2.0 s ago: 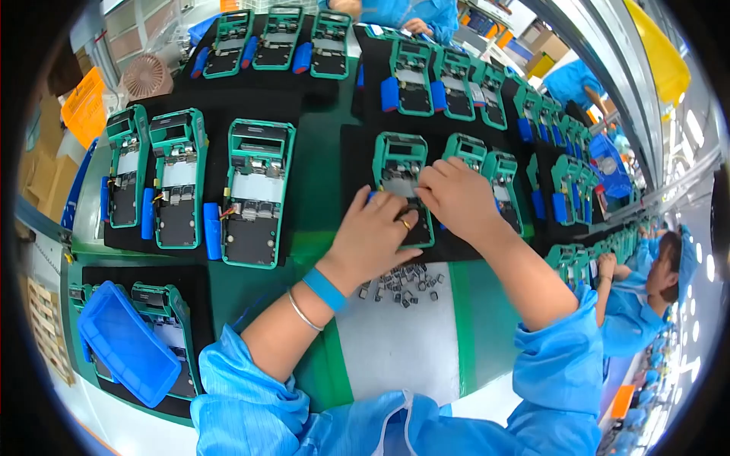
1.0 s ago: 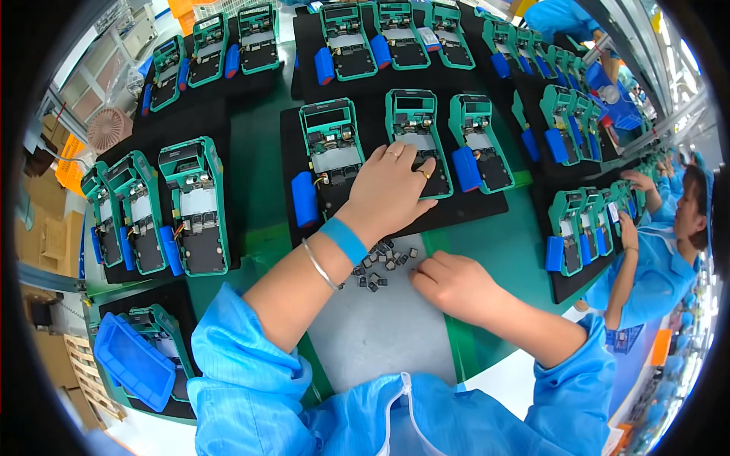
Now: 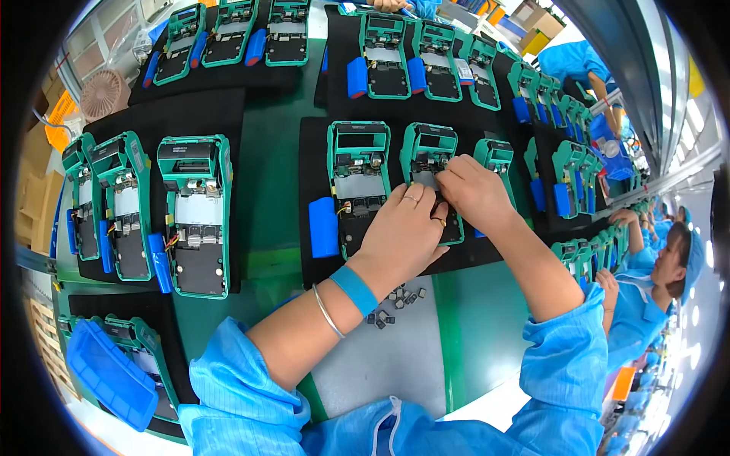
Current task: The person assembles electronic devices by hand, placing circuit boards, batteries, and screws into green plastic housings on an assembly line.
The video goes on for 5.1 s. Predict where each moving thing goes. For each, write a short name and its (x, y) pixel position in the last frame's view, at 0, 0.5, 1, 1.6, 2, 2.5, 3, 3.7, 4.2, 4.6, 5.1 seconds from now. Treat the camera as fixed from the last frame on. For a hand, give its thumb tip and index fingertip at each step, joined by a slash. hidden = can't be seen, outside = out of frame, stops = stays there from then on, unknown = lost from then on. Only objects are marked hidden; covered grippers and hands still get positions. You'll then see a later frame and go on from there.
black foam tray with three green housings: (411, 196) (411, 196) (411, 196) (411, 196) (411, 196) (411, 196) (411, 196) (411, 196) (422, 197) (455, 227) (487, 312)
small black connector: hidden hidden (419, 292) (422, 304) (460, 255) (499, 196) hidden hidden hidden hidden hidden
left hand: (439, 246)/(442, 207) (437, 247)/(439, 208) (436, 242)/(440, 203) (437, 245)/(453, 196) (495, 245)/(507, 207) (481, 243)/(487, 208) (479, 244)/(488, 210) (477, 245)/(489, 203) (295, 168)/(272, 173) (324, 187)/(316, 183) (403, 344)/(373, 308)
right hand: (449, 189)/(450, 185) (448, 172)/(447, 166) (425, 302)/(426, 293) (430, 307)/(432, 301) (412, 319)/(413, 314) (508, 203)/(510, 197) (492, 195)/(493, 192) (487, 182)/(493, 182) (494, 230)/(492, 221) (515, 251)/(510, 243) (538, 319)/(537, 310)

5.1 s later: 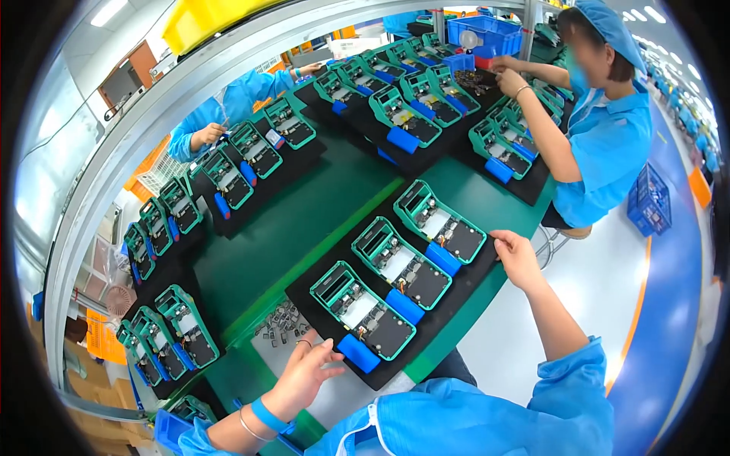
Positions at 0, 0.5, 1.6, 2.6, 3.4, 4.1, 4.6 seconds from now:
black foam tray with three green housings: (399, 279) (426, 269) (445, 244) stops
black foam tray with three green housings: (258, 157) (258, 157) (258, 157) (279, 200) (272, 233) (275, 227) (275, 227)
small black connector: hidden hidden hidden hidden hidden (318, 331) (251, 258)
left hand: (326, 341)/(318, 329) (350, 335)/(344, 316) (270, 247)/(259, 243) (242, 269)/(230, 274) (264, 301)/(224, 271) (283, 285)/(261, 261) (281, 288)/(263, 267)
right hand: (497, 241)/(492, 234) (516, 243)/(514, 235) (373, 195)/(361, 170) (355, 188)/(363, 183) (335, 313)/(327, 309) (339, 327)/(324, 325) (263, 258)/(254, 256)

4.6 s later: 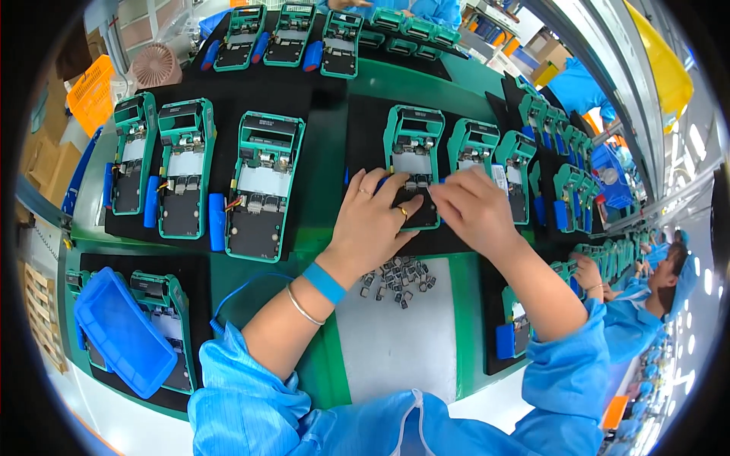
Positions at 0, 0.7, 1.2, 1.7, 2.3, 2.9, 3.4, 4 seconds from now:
small black connector: hidden hidden hidden (428, 282) (451, 228) (469, 175) hidden hidden
left hand: (407, 233)/(419, 202) (416, 233)/(423, 203) (408, 231)/(417, 201) (404, 223)/(415, 181) (460, 233)/(474, 195) unknown
right hand: (440, 200)/(440, 193) (439, 174)/(439, 170) (440, 164)/(445, 162) (438, 285)/(440, 282) (459, 281)/(461, 277) (481, 184)/(483, 181) (481, 178)/(484, 176) (464, 227)/(471, 224)

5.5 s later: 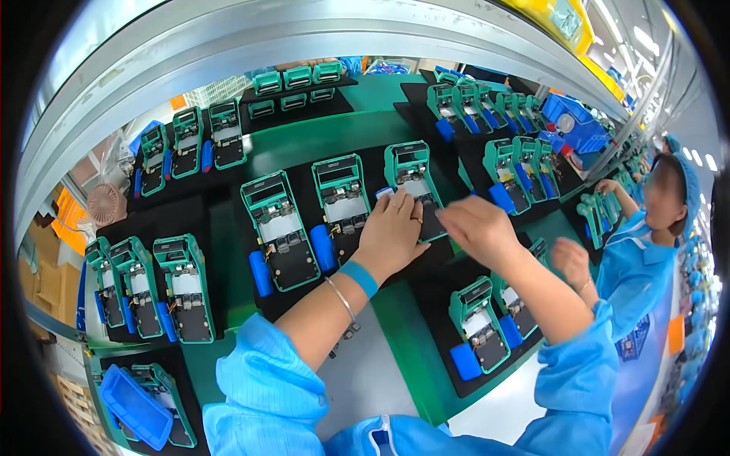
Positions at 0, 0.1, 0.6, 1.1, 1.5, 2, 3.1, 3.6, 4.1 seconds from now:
black foam tray with three green housings: (344, 219) (344, 219) (344, 219) (344, 219) (344, 219) (346, 220) (523, 304) (544, 274) (544, 274)
left hand: (422, 246)/(417, 206) (421, 249)/(415, 210) (424, 251)/(416, 213) (425, 251)/(416, 213) (411, 251)/(403, 204) (258, 264)/(245, 251) (465, 341)/(432, 325) (503, 346)/(484, 317) (281, 253)/(256, 226)
right hand: (447, 235)/(440, 228) (437, 200)/(435, 195) (430, 200)/(429, 196) (429, 190)/(425, 184) (435, 189)/(441, 183) (427, 205)/(431, 200) (559, 304)/(562, 296) (496, 354)/(524, 323) (446, 329)/(448, 299)

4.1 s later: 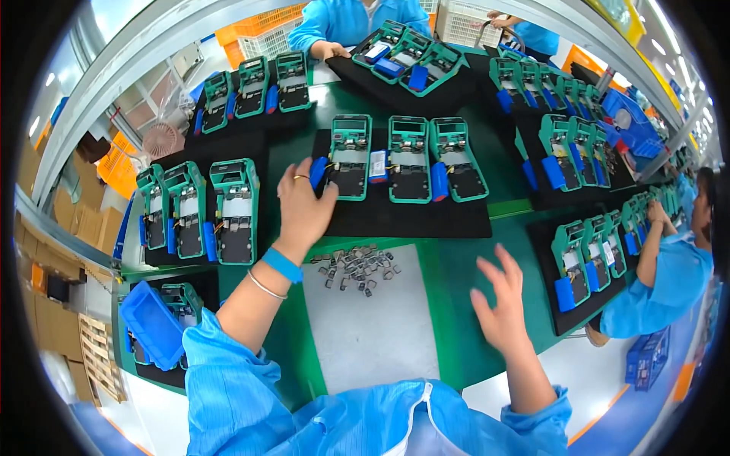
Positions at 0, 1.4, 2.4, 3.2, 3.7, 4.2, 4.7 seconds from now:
black foam tray with three green housings: (405, 173) (410, 195) stops
small black connector: hidden hidden hidden (391, 299) (418, 239) (443, 179) hidden
left hand: (332, 192)/(311, 166) (393, 241)/(389, 212) (397, 236)/(390, 209) (393, 234)/(387, 208) (446, 216)/(441, 183) (451, 226)/(441, 189) (450, 229)/(438, 196)
right hand: (480, 290)/(487, 257) (398, 202)/(389, 196) (389, 187)/(388, 182) (396, 304)/(402, 300) (387, 312)/(387, 307) (454, 186)/(455, 182) (447, 183)/(446, 180)

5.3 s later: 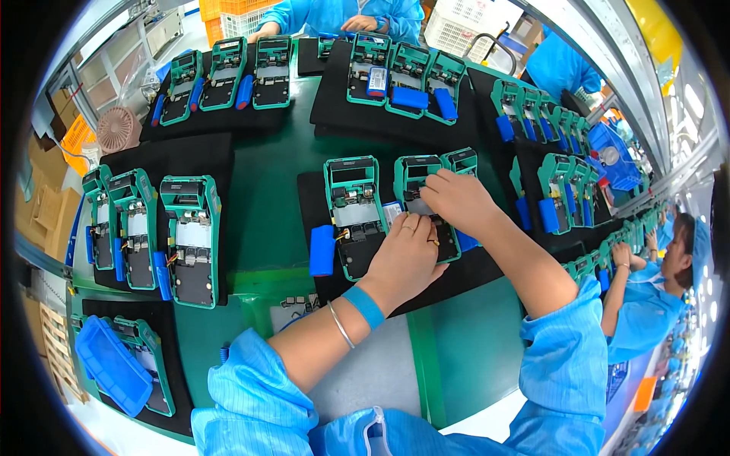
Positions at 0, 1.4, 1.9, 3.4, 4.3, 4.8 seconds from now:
black foam tray with three green housings: (408, 226) (408, 226) (408, 226) (408, 226) (412, 250) (395, 241)
left hand: (441, 266)/(429, 228) (406, 276)/(399, 241) (409, 277)/(398, 235) (456, 279)/(466, 253) (353, 273)/(340, 218) (264, 269)/(261, 263)
right hand: (437, 203)/(433, 198) (357, 342)/(357, 337) (339, 340)/(341, 334) (466, 229)/(466, 223) (487, 275)/(493, 260) (478, 281)/(480, 262)

